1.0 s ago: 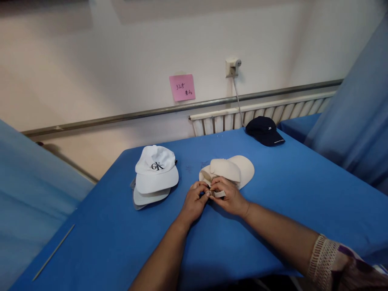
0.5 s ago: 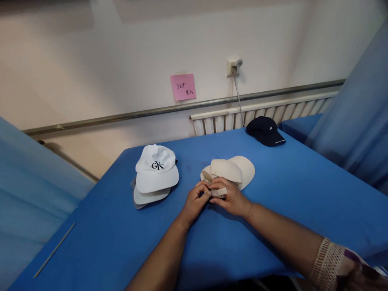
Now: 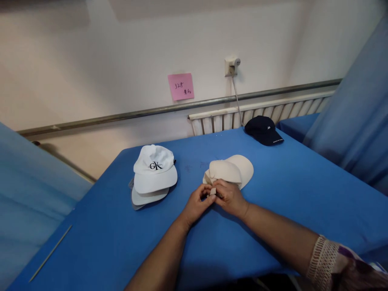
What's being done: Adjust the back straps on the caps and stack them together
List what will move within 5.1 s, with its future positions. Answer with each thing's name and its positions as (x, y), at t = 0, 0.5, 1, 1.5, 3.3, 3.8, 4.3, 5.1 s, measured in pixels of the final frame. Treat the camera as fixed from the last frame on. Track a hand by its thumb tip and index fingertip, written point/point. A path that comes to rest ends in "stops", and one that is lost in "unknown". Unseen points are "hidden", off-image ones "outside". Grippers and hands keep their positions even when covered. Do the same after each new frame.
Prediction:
beige baseball cap: (228, 171) (228, 171) (225, 172) (220, 176) (152, 168) (148, 164) (145, 170) (143, 171)
left hand: (215, 194)/(215, 191) (206, 186)/(213, 186) (197, 185)/(198, 187) (190, 182)/(189, 180) (134, 190)/(126, 185) (145, 190)/(149, 177) (141, 200)/(149, 188) (221, 190)/(229, 185)
right hand: (212, 197)/(209, 193) (212, 196)/(207, 190) (212, 201)/(211, 193) (244, 162)/(249, 158) (218, 189)/(216, 188) (219, 189)/(217, 187) (217, 191)/(216, 188) (265, 142)/(272, 137)

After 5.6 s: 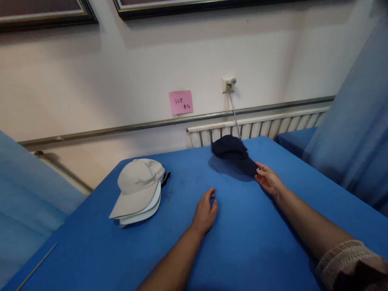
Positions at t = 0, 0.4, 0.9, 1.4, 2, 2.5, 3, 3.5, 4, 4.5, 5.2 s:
navy baseball cap: (233, 154) (211, 186) (210, 192) (215, 187) (216, 187) (216, 186) (218, 186) (217, 186) (216, 187) (206, 186) (207, 176)
left hand: (216, 201)/(216, 190) (187, 199)/(187, 193) (196, 197)/(194, 192) (204, 202)/(205, 197) (201, 203)/(199, 195) (210, 206)/(209, 203) (211, 209)/(206, 197) (207, 202)/(208, 200) (204, 199)/(206, 207) (183, 192)/(186, 189) (177, 191)/(183, 187)
right hand: (256, 170)/(257, 164) (246, 175)/(248, 172) (208, 210)/(203, 200) (214, 204)/(210, 195) (217, 203)/(211, 198) (214, 204)/(211, 200) (217, 198)/(214, 198) (216, 198)/(213, 199) (215, 208)/(210, 202) (237, 180)/(241, 175) (236, 181)/(235, 176)

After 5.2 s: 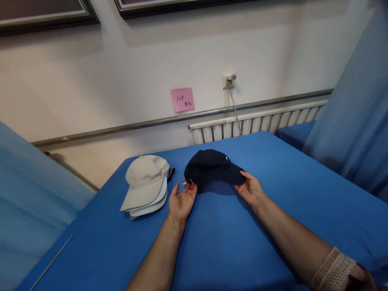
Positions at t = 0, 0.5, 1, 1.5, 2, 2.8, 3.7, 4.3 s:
navy baseball cap: (212, 167) (206, 167) (191, 159) (140, 173) (142, 176) stops
left hand: (182, 184)/(188, 180) (208, 188)/(208, 184) (181, 177)/(180, 174) (125, 195)/(124, 193) (122, 202)/(120, 200) (193, 178)/(202, 188) (176, 163)/(186, 181) (184, 168)/(191, 185)
right hand: (239, 173)/(238, 168) (218, 190)/(216, 188) (229, 180)/(226, 178) (226, 184)/(225, 181) (226, 184)/(225, 182) (253, 167)/(242, 181) (249, 146)/(243, 165) (243, 151)/(240, 169)

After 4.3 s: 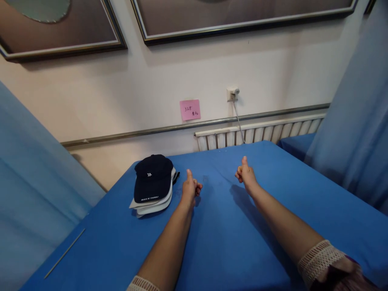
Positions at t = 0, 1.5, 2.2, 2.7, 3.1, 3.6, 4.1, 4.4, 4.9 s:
navy baseball cap: (153, 177) (158, 176) (183, 155) (220, 202) (213, 191) (217, 192) (213, 182) stops
left hand: (189, 171)/(195, 187) (152, 198)/(151, 196) (174, 177)/(172, 176) (198, 177)/(196, 182) (203, 156)/(202, 157) (207, 198)/(202, 186) (202, 186)/(200, 177) (200, 189)/(200, 182) (219, 221)/(222, 221)
right hand: (244, 158)/(241, 175) (232, 181)/(231, 187) (238, 173)/(236, 178) (237, 173)/(231, 181) (231, 182)/(234, 181) (234, 178)/(237, 182) (226, 189)/(222, 176) (235, 189)/(230, 188) (231, 198)/(229, 198)

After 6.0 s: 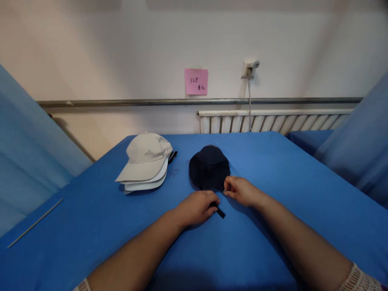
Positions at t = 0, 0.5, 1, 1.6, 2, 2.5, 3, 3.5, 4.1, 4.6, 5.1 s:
left hand: (216, 210)/(221, 208) (216, 212)/(222, 208) (217, 213)/(221, 208) (215, 195)/(218, 191) (213, 190)/(216, 180) (210, 188)/(214, 184) (211, 185)/(212, 184) (214, 188)/(213, 190) (215, 190)/(215, 193) stops
right hand: (226, 193)/(226, 192) (229, 193)/(227, 192) (232, 194)/(227, 196) (226, 185)/(228, 186) (223, 183)/(223, 180) (219, 194)/(216, 187) (222, 191)/(220, 187) stops

